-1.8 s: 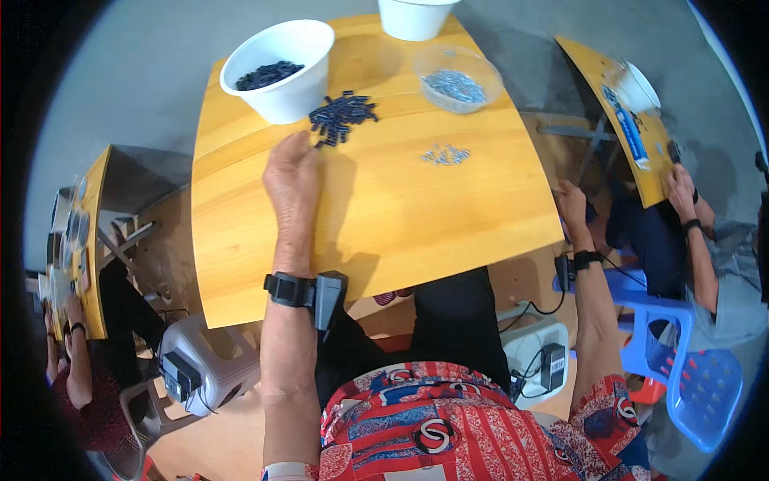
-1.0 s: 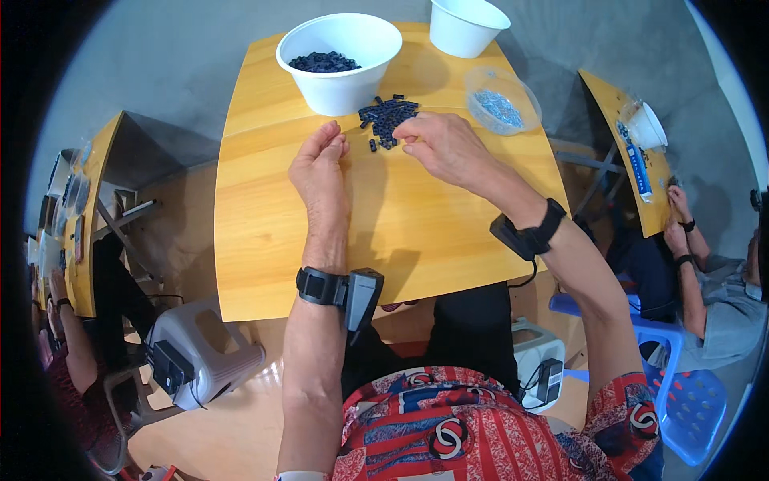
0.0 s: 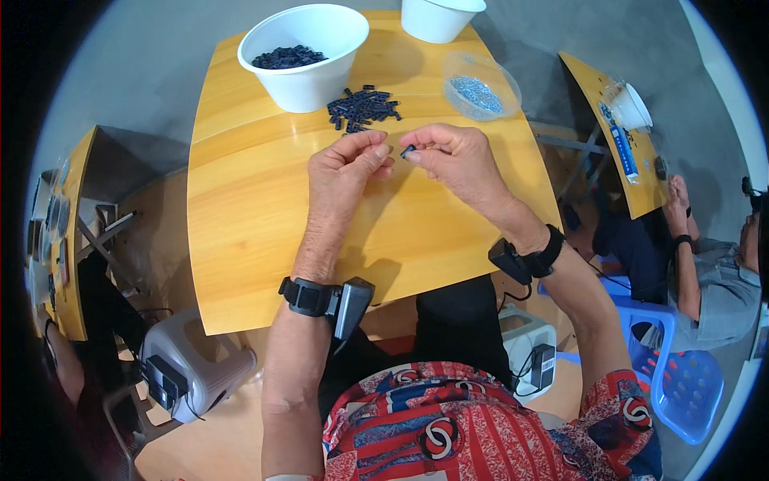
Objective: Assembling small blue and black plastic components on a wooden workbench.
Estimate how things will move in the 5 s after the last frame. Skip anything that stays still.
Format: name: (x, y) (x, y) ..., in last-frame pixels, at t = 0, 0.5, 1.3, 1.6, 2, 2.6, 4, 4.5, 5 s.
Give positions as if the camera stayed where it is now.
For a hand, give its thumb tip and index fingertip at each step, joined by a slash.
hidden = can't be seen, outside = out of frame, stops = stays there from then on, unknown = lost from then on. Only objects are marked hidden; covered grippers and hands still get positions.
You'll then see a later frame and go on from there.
small dark plastic clip piece: (408, 152) (410, 166) (404, 164) (400, 158) (407, 164) (407, 166) (410, 167) (412, 168) (416, 173)
tiny metal spring: hidden hidden hidden hidden hidden hidden (438, 171) (432, 156) (435, 166)
left hand: (380, 150)/(382, 141) (397, 168)/(400, 161) (398, 167)/(401, 166) (395, 162)/(398, 161) (401, 170)/(403, 166) (401, 169)/(402, 169) (404, 171)/(407, 172) (406, 173)/(409, 173) (410, 178)/(411, 175)
right hand: (413, 162)/(405, 150) (418, 170)/(420, 162) (474, 152)/(470, 146) (481, 164)/(479, 158) (459, 167)/(455, 161) (459, 168)/(452, 167) (448, 170)/(446, 167) (437, 159)/(433, 157) (440, 163)/(429, 154)

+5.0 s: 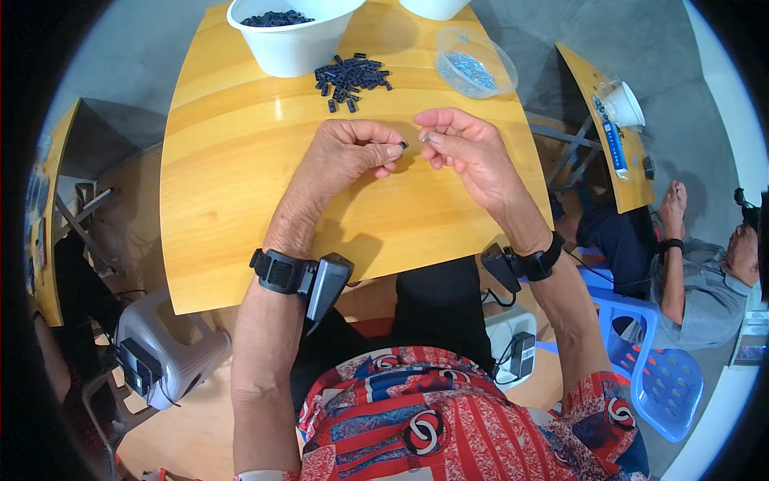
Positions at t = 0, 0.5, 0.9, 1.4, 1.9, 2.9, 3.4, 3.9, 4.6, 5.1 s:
small dark plastic clip piece: (404, 144) (403, 149) (408, 155) (408, 151) (407, 156) (406, 162) (406, 157) (407, 163) (403, 145) (403, 148)
tiny metal spring: (424, 138) (425, 144) (406, 147) (417, 141) (412, 154) (409, 160) (410, 155) (408, 160) (405, 143) (405, 147)
left hand: (397, 150)/(398, 147) (398, 154)/(400, 153) (404, 159)/(408, 159) (400, 157)/(403, 156) (401, 161)/(403, 160) (403, 166)/(402, 168) (403, 162)/(403, 161) (401, 167)/(402, 167) (395, 150)/(398, 150) (396, 150)/(398, 153)
right hand: (430, 135)/(418, 126) (429, 144)/(424, 141) (410, 145)/(408, 144) (419, 142)/(411, 134) (417, 156)/(411, 127) (414, 159)/(398, 135) (416, 152)/(403, 139) (415, 156)/(398, 140) (426, 144)/(420, 140) (424, 160)/(417, 149)

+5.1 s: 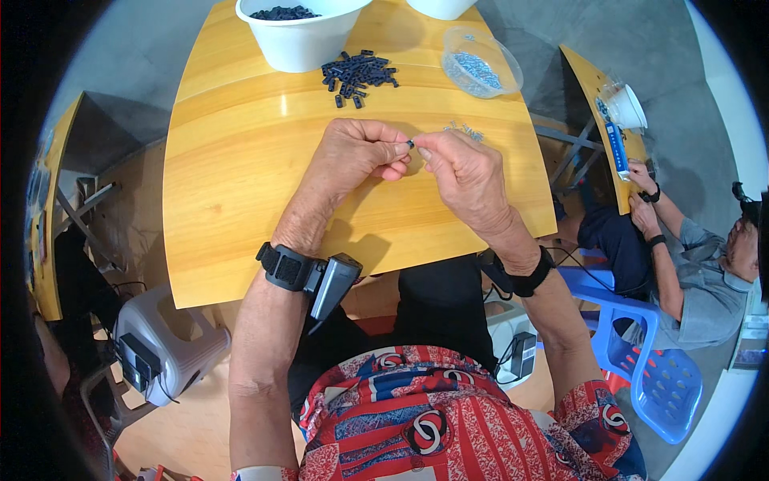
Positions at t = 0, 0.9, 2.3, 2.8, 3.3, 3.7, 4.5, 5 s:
small dark plastic clip piece: (410, 144) (418, 147) (413, 153) (408, 150) (418, 162) (403, 128) stops
small dark plastic clip piece: hidden hidden hidden hidden (397, 82) (409, 96) (409, 127) (411, 124)
left hand: (403, 146)/(405, 149) (410, 149)/(412, 148) (410, 154)/(411, 154) (403, 152)/(406, 155) (406, 167)/(412, 170) (398, 133)/(402, 134) stops
right hand: (432, 156)/(424, 145) (427, 144)/(421, 142) (422, 149)/(414, 148) (414, 145)/(412, 147) (399, 89)/(409, 84) (414, 100)/(417, 99) (418, 124)/(410, 128) (419, 118)/(415, 124)

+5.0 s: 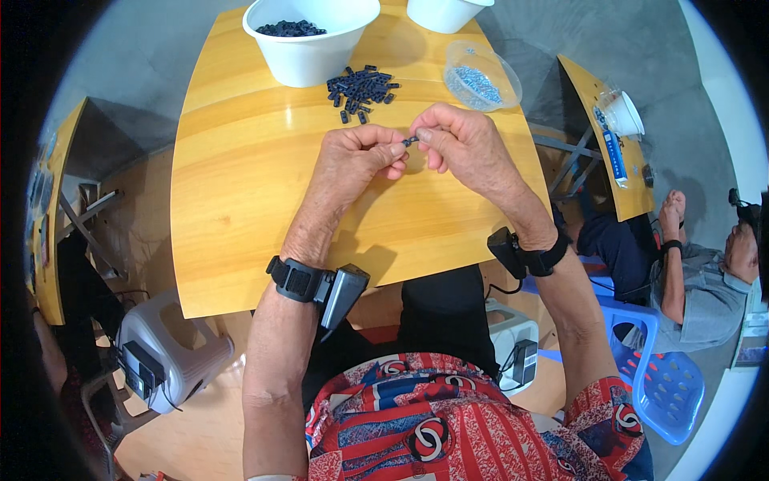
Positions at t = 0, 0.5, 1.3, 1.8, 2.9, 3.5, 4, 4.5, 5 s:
small dark plastic clip piece: (413, 139) (411, 141) (397, 143) (400, 135) (401, 145) (404, 154) hidden hidden hidden
left hand: (399, 148)/(403, 145) (398, 149)/(402, 146) (387, 150)/(391, 150) (385, 145)/(389, 145) (390, 154)/(395, 152) (396, 160)/(399, 158) (387, 154)/(391, 150) (393, 160)/(404, 171) (387, 168)/(399, 176)
right hand: (422, 134)/(417, 140) (417, 134)/(415, 139) (401, 137)/(398, 138) (415, 142)/(411, 137) (415, 137)/(406, 144) (412, 151)/(404, 153) (395, 169)/(415, 158) (399, 178)/(416, 166) (393, 184)/(406, 177)

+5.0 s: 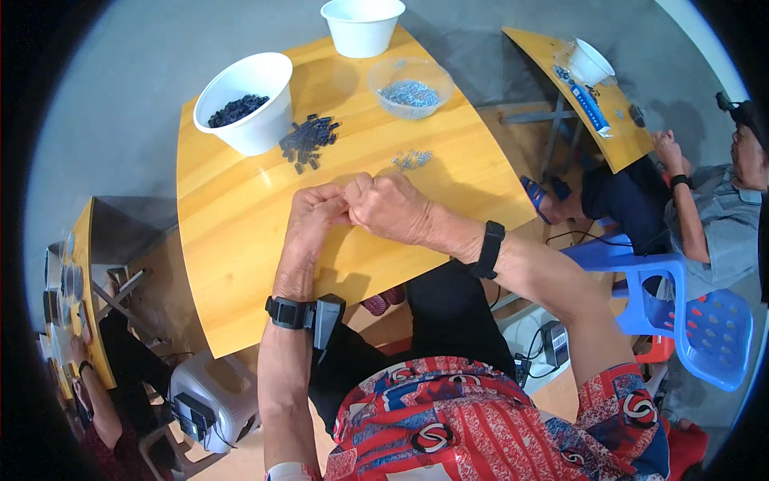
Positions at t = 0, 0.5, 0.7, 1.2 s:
right hand: (354, 211)/(363, 202) (355, 195)/(369, 187) (357, 197)/(372, 186) (363, 196)/(375, 186)

